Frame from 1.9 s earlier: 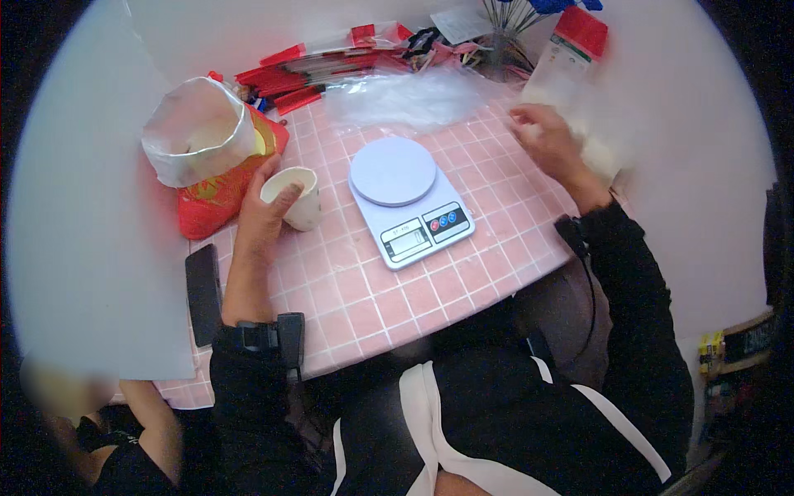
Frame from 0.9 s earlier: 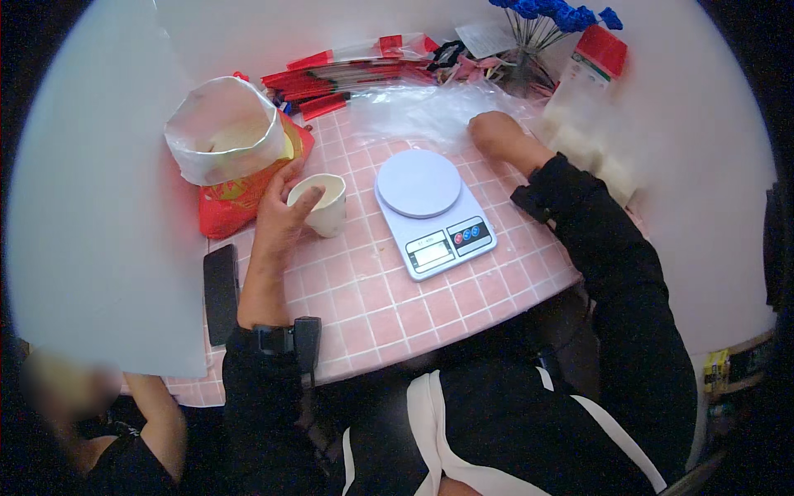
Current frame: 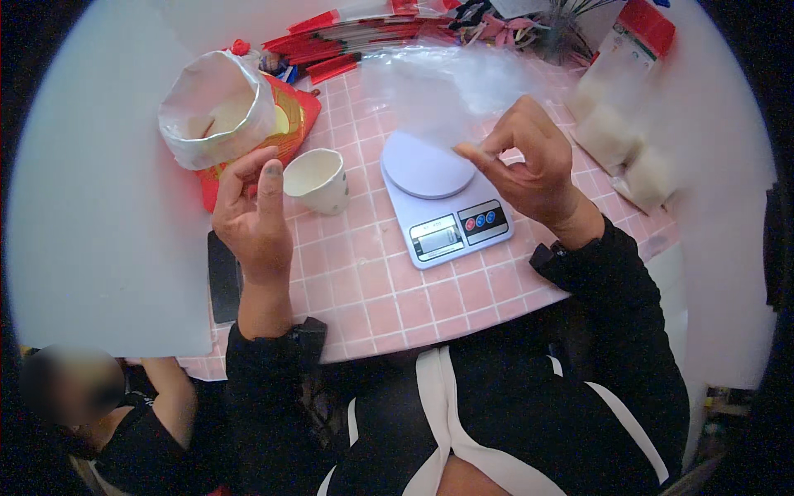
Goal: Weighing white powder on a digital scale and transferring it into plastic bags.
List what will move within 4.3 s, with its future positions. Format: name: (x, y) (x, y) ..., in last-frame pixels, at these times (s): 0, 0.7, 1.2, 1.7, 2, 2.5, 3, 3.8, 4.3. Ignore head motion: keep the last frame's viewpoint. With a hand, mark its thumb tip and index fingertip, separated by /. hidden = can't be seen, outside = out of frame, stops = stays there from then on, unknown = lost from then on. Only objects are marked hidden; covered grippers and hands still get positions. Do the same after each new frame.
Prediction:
white paper cup with green print: (318, 181) (318, 181) (318, 181) (318, 181) (318, 181) (320, 180) (344, 178) (403, 143) (436, 106)
small clear plastic bag: (428, 118) (433, 153) (426, 160) (435, 170) (444, 135) (450, 130) (463, 143) (476, 162) (496, 144)
left hand: (271, 162)/(267, 151) (418, 181)/(417, 183) (406, 222)/(404, 213) (395, 204)/(407, 183) (310, 177)/(301, 160) (346, 204)/(316, 164) (374, 209)/(359, 165) (409, 184)/(395, 141) (439, 147)/(416, 92)
right hand: (466, 147)/(500, 152) (463, 177)/(452, 161) (452, 215)/(426, 190) (464, 238)/(475, 197) (465, 186)/(488, 172) (475, 170)/(490, 164) (468, 173)/(487, 162) (469, 180)/(484, 165) (483, 148)/(496, 136)

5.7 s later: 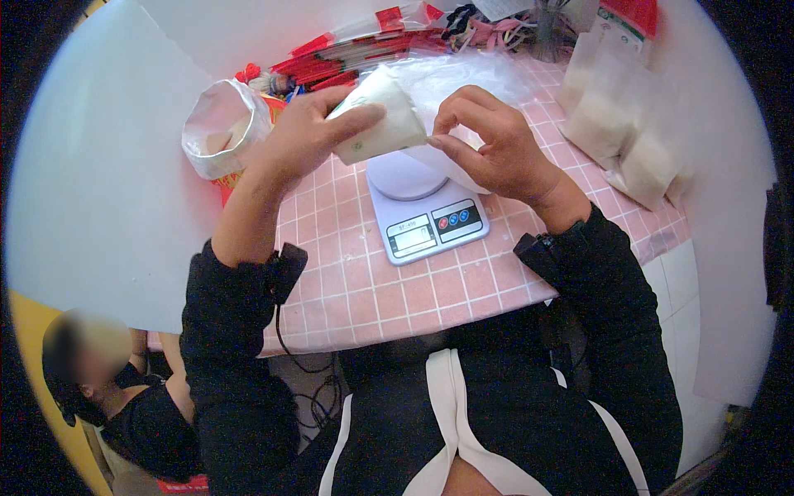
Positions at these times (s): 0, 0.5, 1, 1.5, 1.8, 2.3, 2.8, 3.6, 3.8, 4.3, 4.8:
white paper cup with green print: (376, 118) (230, 130) (219, 116) hidden hidden hidden hidden (190, 91) (238, 124) (325, 172) (373, 178)
small clear plastic bag: (453, 149) (431, 139) (427, 136) (432, 134) (425, 136) (427, 136) (429, 136) (432, 132) (424, 139) (420, 150) (423, 167)
left hand: (385, 117)/(374, 112) (219, 144)/(237, 119) (216, 132)/(216, 108) (259, 139)/(262, 126) (248, 123)/(262, 119) (258, 121)/(267, 119) (261, 122)/(272, 117) (158, 101)/(190, 90) (184, 129)/(233, 106) (302, 168)/(347, 151) (387, 214)/(377, 174)
right hand: (441, 139)/(448, 130) (436, 147)/(447, 138) (435, 153)/(443, 144) (436, 155)/(445, 146) (431, 157)/(441, 148) (434, 154)/(442, 147) (436, 152)/(444, 146) (434, 152)/(445, 142) (426, 159)/(439, 146) (427, 175)/(438, 160) (425, 192)/(433, 172)

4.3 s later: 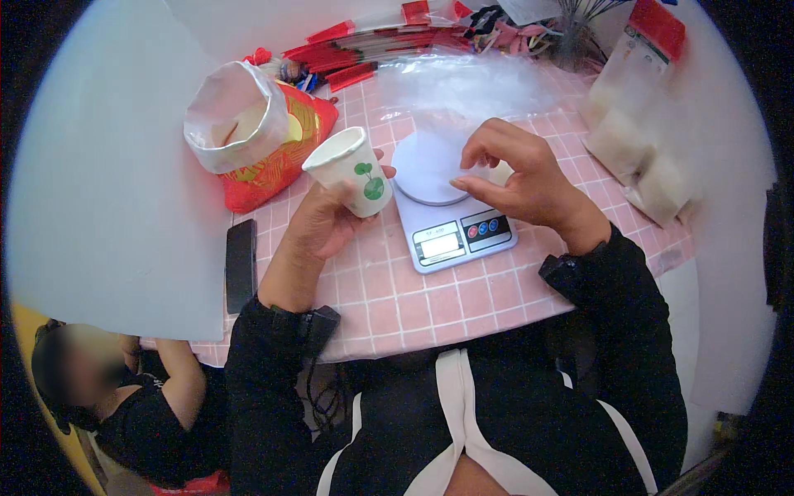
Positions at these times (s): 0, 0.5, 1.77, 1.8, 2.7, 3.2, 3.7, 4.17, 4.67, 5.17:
white paper cup with green print: (351, 171) (402, 180) (412, 168) (410, 168) (391, 161) (372, 154) (373, 156) (372, 160) (373, 157) (383, 160)
small clear plastic bag: (457, 155) (461, 174) (471, 181) (469, 181) (470, 157) (489, 110) (465, 123) (469, 128) (463, 141) (460, 138)
left hand: (327, 164)/(371, 149) (415, 219)/(404, 176) (412, 200)/(400, 162) (411, 201)/(399, 163) (408, 188)/(397, 154) (390, 171)/(386, 138) (390, 172)/(385, 141) (389, 173)/(387, 146) (389, 176)/(385, 141) (399, 177)/(396, 144)
right hand: (463, 182)/(475, 167) (461, 200)/(470, 180) (468, 204)/(476, 173) (467, 204)/(475, 173) (487, 163)/(502, 153) (505, 98)/(520, 96) (490, 154)/(496, 141) (483, 144)/(491, 131) (483, 159)/(503, 144) (456, 151)/(450, 114)

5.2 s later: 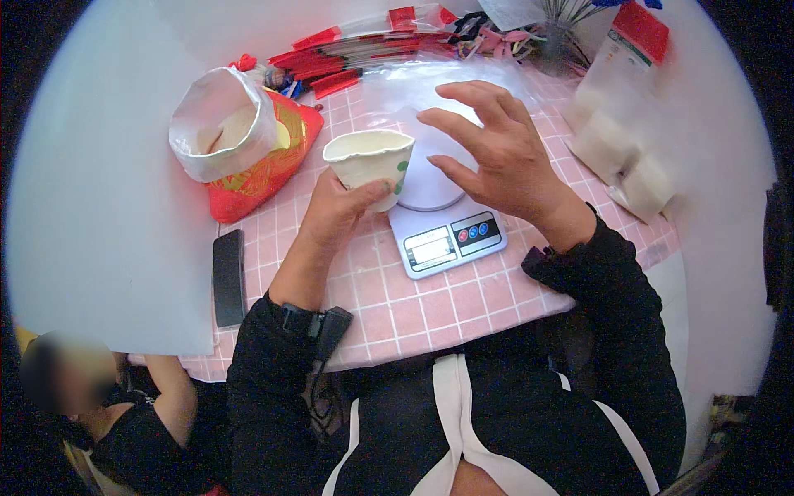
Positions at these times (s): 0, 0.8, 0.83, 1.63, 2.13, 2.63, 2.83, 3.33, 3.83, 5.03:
white paper cup with green print: (371, 166) (406, 195) (410, 195) (417, 150) (447, 126) (455, 121) (417, 103) (318, 181) (319, 188) (311, 193)
small clear plastic bag: (449, 143) (454, 158) (455, 158) (470, 167) (491, 163) (485, 160) (475, 155) (494, 120) (444, 136) (405, 160)
left hand: (388, 183)/(383, 150) (408, 218)/(413, 173) (414, 222)/(420, 178) (421, 183)/(397, 148) (420, 156)/(429, 104) (424, 133)/(448, 83) (403, 137)/(403, 86) (336, 198)/(324, 166) (332, 200)/(312, 161) (405, 217)/(391, 179)
right hand: (445, 155)/(440, 119) (476, 194)/(480, 187) (476, 196)/(480, 188) (477, 191)/(485, 174) (487, 157)/(497, 145) (493, 151)/(502, 142) (493, 154)/(502, 143) (502, 94)/(512, 90) (467, 96)/(476, 95) (449, 161)/(449, 128)

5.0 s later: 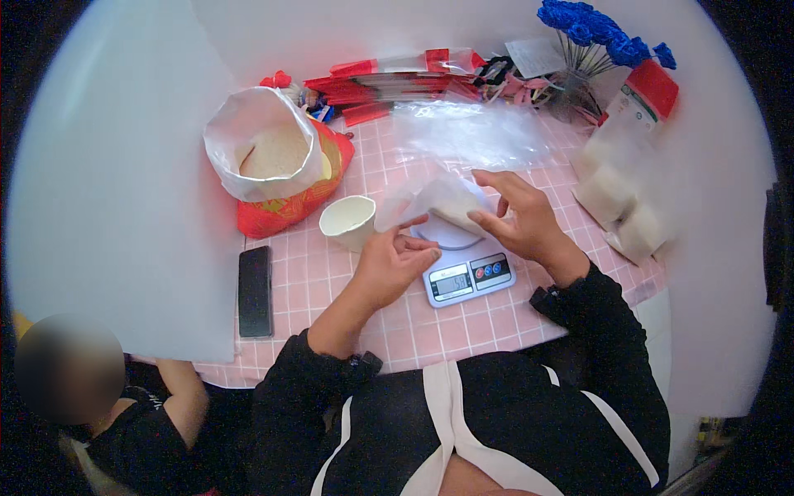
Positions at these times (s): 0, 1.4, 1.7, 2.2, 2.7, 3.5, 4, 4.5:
small clear plastic bag: (437, 202) (430, 208) (445, 207) (425, 200) (439, 208) (445, 214) (435, 212) (456, 192)
left hand: (432, 252)/(420, 216) (414, 242)/(393, 198) (429, 236)/(413, 201) (407, 229)/(377, 187) (416, 236)/(394, 192) (428, 239)/(414, 201) (418, 235)/(408, 208) (422, 213)/(409, 190)
right hand: (477, 209)/(478, 178) (486, 230)/(491, 186) (484, 249)/(497, 210) (466, 230)/(480, 213) (489, 217)/(496, 207) (497, 218)/(502, 211) (485, 214)/(493, 206) (487, 193)/(491, 195)

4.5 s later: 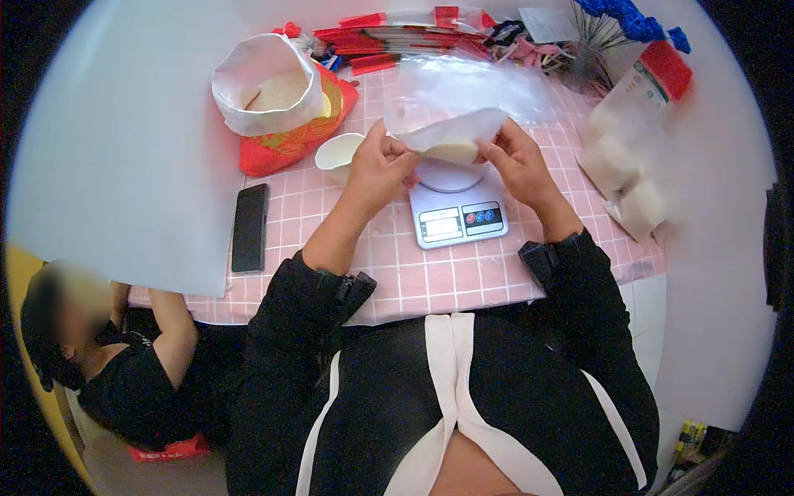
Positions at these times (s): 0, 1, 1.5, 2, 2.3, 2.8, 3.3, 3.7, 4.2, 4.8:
small clear plastic bag: (452, 139) (450, 138) (454, 143) (456, 129) (451, 136) (445, 152) (445, 147) (472, 122) (487, 109) (490, 115)
left hand: (416, 157)/(406, 135) (410, 140)/(409, 139) (411, 146)/(414, 140) (408, 125)/(408, 124) (411, 133)/(412, 133) (408, 147)/(407, 131) (407, 143)/(413, 137) (422, 111)/(426, 111) (441, 105)/(445, 102) (438, 106)/(430, 96)
right hand: (482, 142)/(487, 145) (479, 145)/(479, 140) (477, 153)/(480, 133) (483, 141)/(488, 134) (478, 151)/(481, 127) (478, 155)/(478, 124) (480, 147)/(490, 144) (503, 128)/(511, 130) (517, 117)/(534, 105) (496, 136)/(511, 118)

